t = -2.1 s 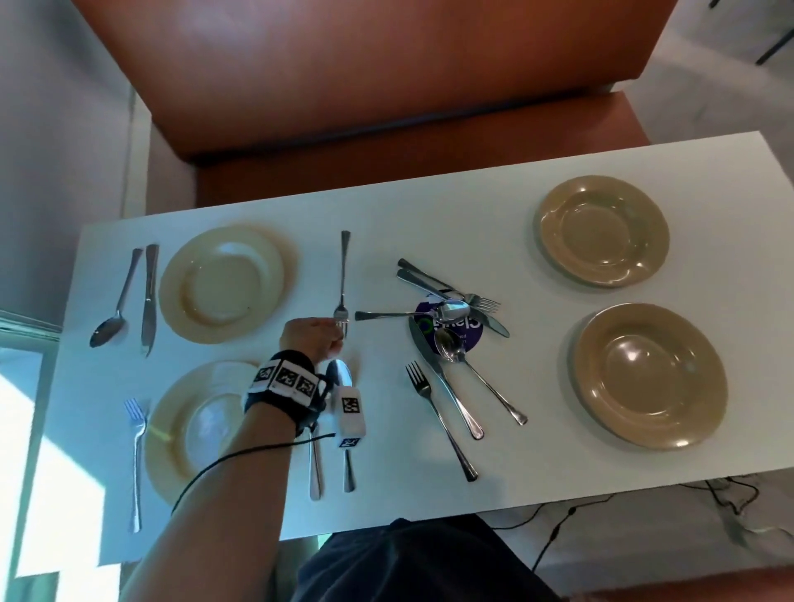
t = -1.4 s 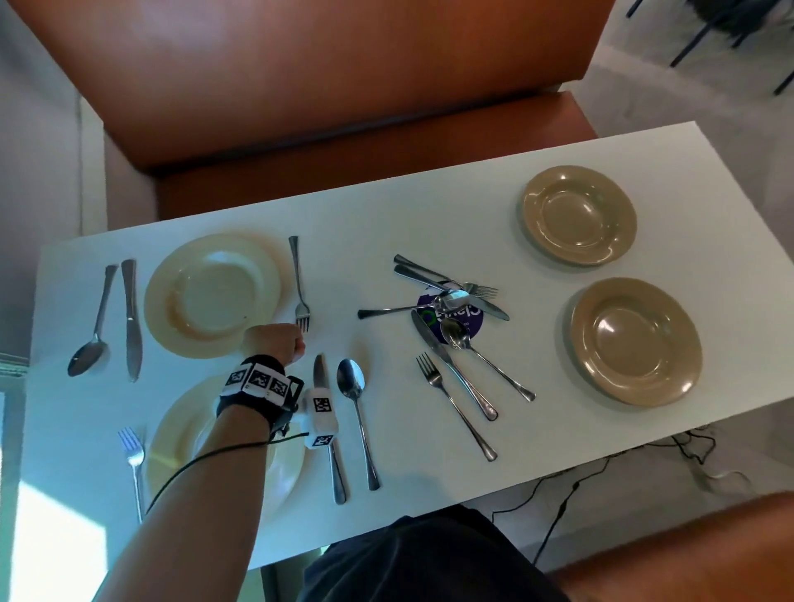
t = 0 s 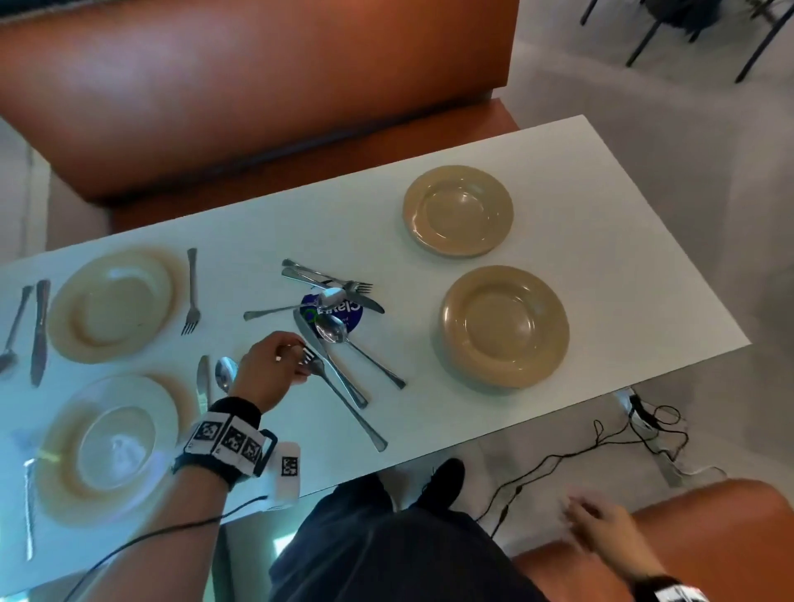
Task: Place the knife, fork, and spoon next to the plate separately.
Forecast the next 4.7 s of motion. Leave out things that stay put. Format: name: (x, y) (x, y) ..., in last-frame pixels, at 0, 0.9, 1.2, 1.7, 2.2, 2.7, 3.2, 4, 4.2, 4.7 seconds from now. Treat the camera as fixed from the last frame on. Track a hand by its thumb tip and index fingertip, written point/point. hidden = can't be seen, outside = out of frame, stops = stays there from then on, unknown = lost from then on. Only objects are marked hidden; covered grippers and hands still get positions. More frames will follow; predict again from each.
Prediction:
silver fork: hidden (462, 293) (525, 261) (556, 210) (530, 205) (524, 189) stops
tan plate: (458, 211) (458, 211) (458, 211) (460, 206) (452, 209) (457, 190) stops

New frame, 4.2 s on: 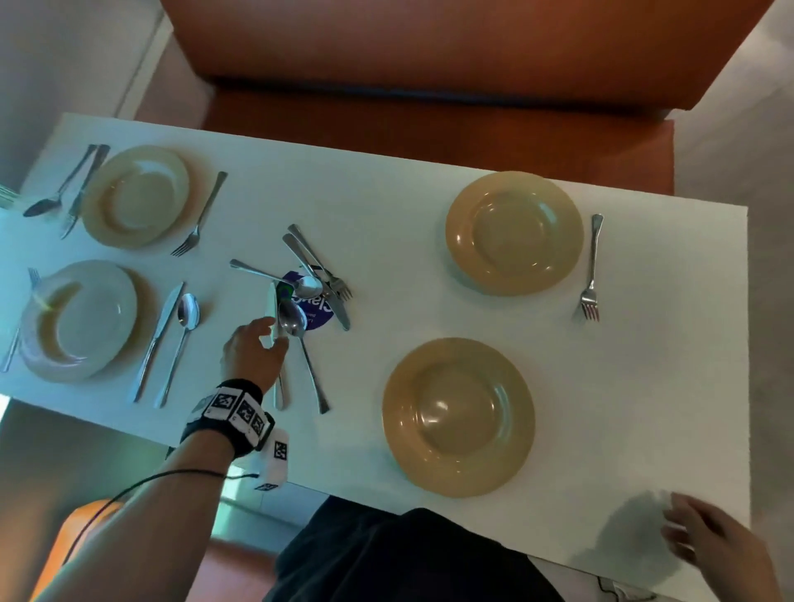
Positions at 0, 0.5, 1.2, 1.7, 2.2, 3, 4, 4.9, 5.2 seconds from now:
silver spoon: (305, 353) hidden hidden hidden hidden (433, 233) (433, 233) (433, 233) (430, 226)
silver table knife: (275, 348) (275, 348) (275, 348) (275, 348) (275, 348) (275, 348) hidden (241, 288) (269, 225)

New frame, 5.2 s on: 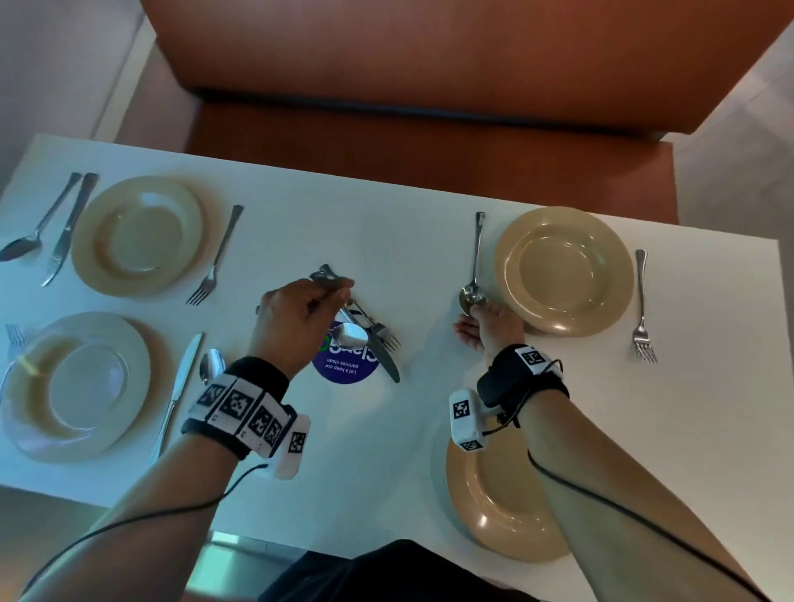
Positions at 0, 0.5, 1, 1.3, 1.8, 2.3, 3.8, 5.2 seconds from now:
silver spoon: (475, 264) (452, 263) (448, 255) stops
silver table knife: (329, 283) (428, 265) (479, 262) (489, 271) (491, 264) (488, 265) (491, 255) (480, 276)
left hand: (340, 290)/(347, 286) (429, 251)/(448, 257) (482, 294)/(489, 286) (484, 301)/(491, 277) (508, 296)/(489, 275) (503, 299)/(477, 283) (501, 288)/(488, 263) (366, 355)/(367, 338)
right hand: (471, 310)/(470, 309) (448, 307)/(448, 308) (534, 392)/(523, 391) (673, 484)/(630, 462) (725, 553)/(666, 519) (777, 553)/(695, 508) (775, 567)/(696, 527) (690, 549)/(672, 543)

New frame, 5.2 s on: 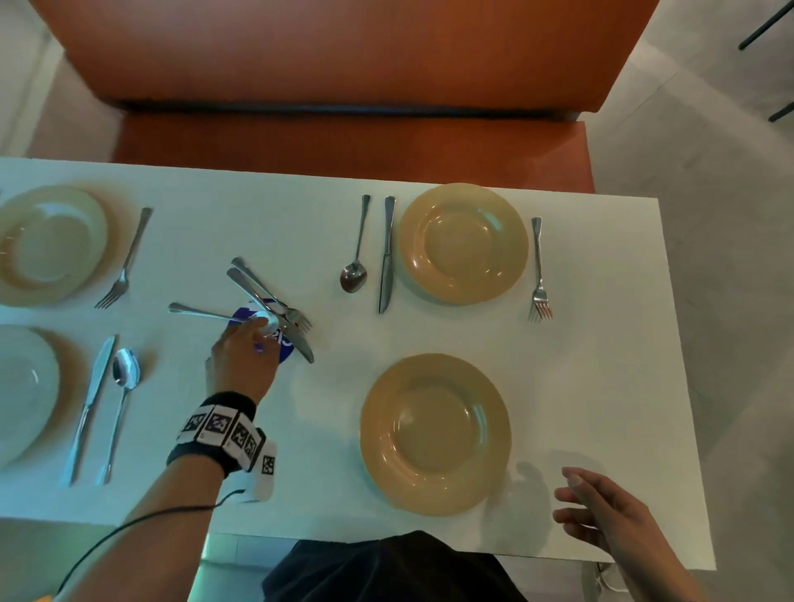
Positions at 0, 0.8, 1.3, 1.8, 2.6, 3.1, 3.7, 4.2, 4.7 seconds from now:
silver spoon: (225, 317) (238, 324) (252, 349) (414, 453) (549, 462) hidden hidden (554, 438) (554, 438)
left hand: (269, 337)/(272, 322) (212, 335)/(223, 328) (230, 373)/(237, 368) (405, 471)/(407, 462) (461, 457)/(467, 447) unknown
right hand: (573, 480)/(561, 478) outside (492, 591)/(487, 579) (438, 472)/(427, 458) (560, 458)/(555, 465) unknown

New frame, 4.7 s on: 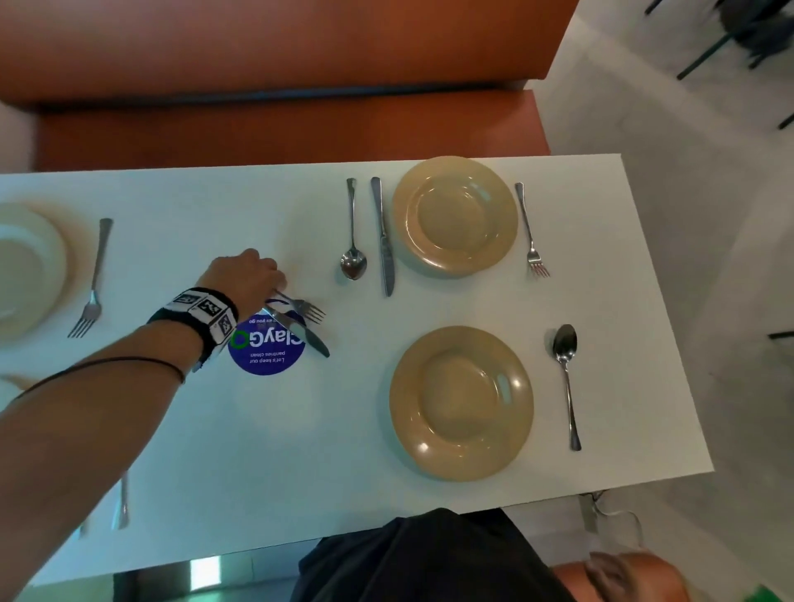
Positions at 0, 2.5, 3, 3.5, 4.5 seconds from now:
silver fork: (284, 295) (365, 418) stops
silver table knife: (287, 321) (287, 321) hidden hidden (611, 451)

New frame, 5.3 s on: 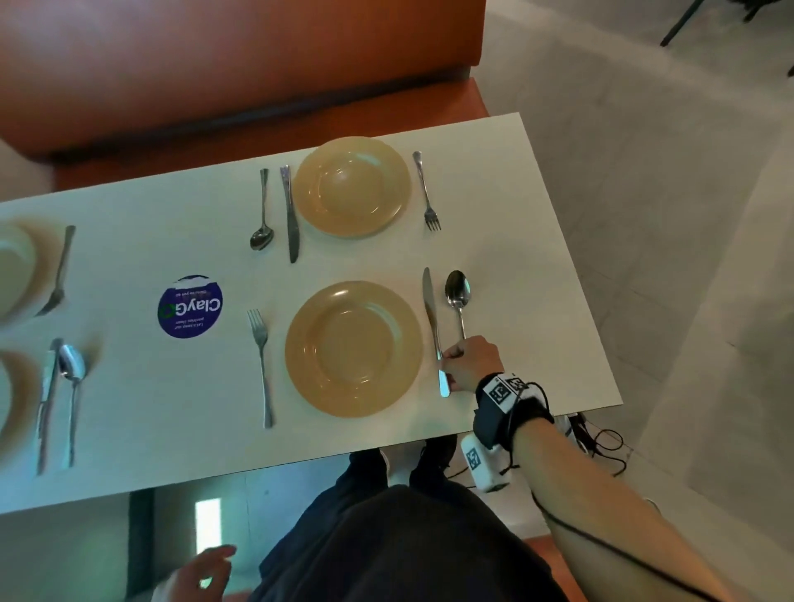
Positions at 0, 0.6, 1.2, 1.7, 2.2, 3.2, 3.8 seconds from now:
silver fork: (263, 369) (263, 369) (263, 369) (262, 364) (270, 359) stops
right hand: (439, 368)/(439, 365) (441, 366)/(441, 366) (430, 354)/(437, 355) (430, 355)/(435, 352) (431, 358)/(436, 358) (430, 358)/(438, 357) (450, 341)/(460, 343)

